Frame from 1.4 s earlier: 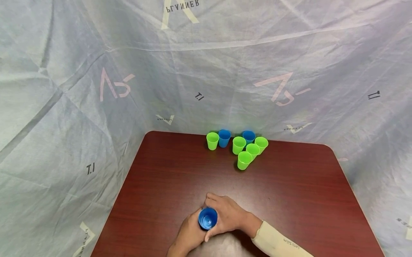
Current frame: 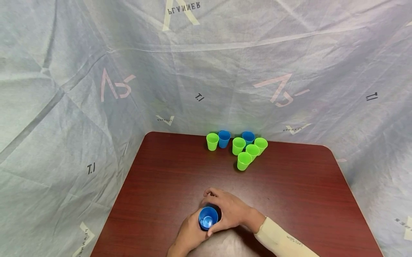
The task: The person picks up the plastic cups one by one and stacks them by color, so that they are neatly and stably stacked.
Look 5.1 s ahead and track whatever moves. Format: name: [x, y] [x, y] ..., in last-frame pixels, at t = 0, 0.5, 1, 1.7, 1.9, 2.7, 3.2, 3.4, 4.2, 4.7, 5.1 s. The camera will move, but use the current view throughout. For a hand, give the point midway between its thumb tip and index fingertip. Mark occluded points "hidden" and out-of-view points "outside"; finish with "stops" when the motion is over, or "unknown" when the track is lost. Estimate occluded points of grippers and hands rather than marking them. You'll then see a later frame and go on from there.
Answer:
right hand: [205, 221] [209, 209] [210, 198] [212, 183] [213, 177] [219, 154] [221, 145] [220, 142] [220, 138] stops

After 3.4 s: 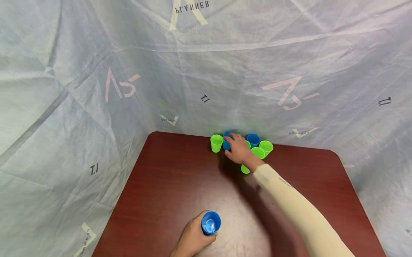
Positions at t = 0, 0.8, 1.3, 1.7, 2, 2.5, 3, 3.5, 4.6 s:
right hand: [225, 144] [224, 139] [225, 139] [226, 139] [226, 140] [227, 137] [226, 135] [229, 136] [224, 148]

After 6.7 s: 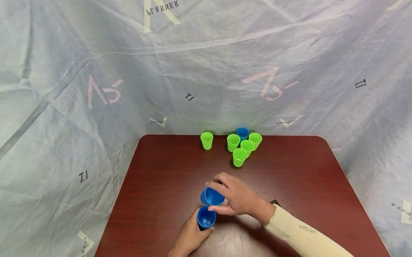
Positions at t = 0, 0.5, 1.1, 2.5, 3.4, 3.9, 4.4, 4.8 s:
blue plastic cup: [212, 196] [209, 207] [208, 214] [206, 216] stops
right hand: [208, 198] [205, 206] [202, 214] [207, 196] [221, 170] [229, 153] [236, 145] [239, 140]

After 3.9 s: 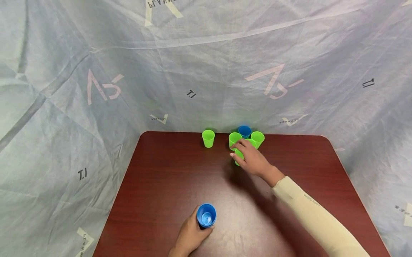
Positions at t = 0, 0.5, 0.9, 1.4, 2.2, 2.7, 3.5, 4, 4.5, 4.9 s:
right hand: [231, 152] [238, 144] [241, 139] [243, 134] [243, 131] [243, 131] [244, 132] [245, 128] stops

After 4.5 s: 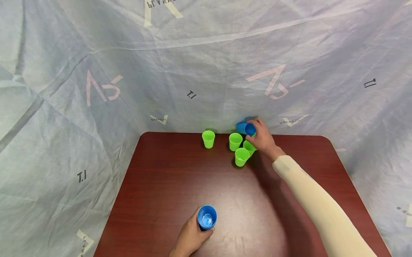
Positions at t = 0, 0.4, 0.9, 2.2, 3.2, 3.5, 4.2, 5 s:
blue plastic cup: [245, 128] [244, 130] [240, 130] [234, 136] [233, 147] [231, 151] [228, 159] [226, 171]
right hand: [248, 129] [247, 130] [243, 131] [239, 137] [239, 148] [237, 152] [236, 159] [232, 171]

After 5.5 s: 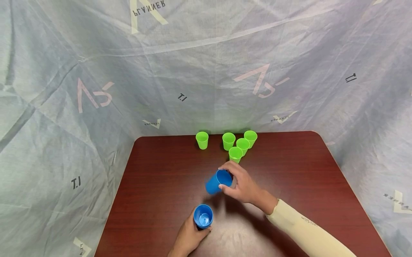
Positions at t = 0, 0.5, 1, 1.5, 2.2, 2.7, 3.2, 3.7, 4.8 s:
stack of blue plastic cups: [203, 221] [203, 221] [203, 222] [203, 224] [204, 221] [203, 221] [198, 220] [191, 220] [188, 223]
blue plastic cup: [218, 182] [212, 194] [212, 199] [209, 207] [205, 214] [204, 215] [199, 214] [191, 215] [187, 217]
left hand: [207, 218] [208, 218] [208, 218] [209, 216] [209, 217] [209, 216] [205, 216] [197, 216] [190, 226]
right hand: [219, 179] [214, 188] [212, 193] [205, 204] [200, 220] [198, 221] [197, 213] [209, 201] [231, 162]

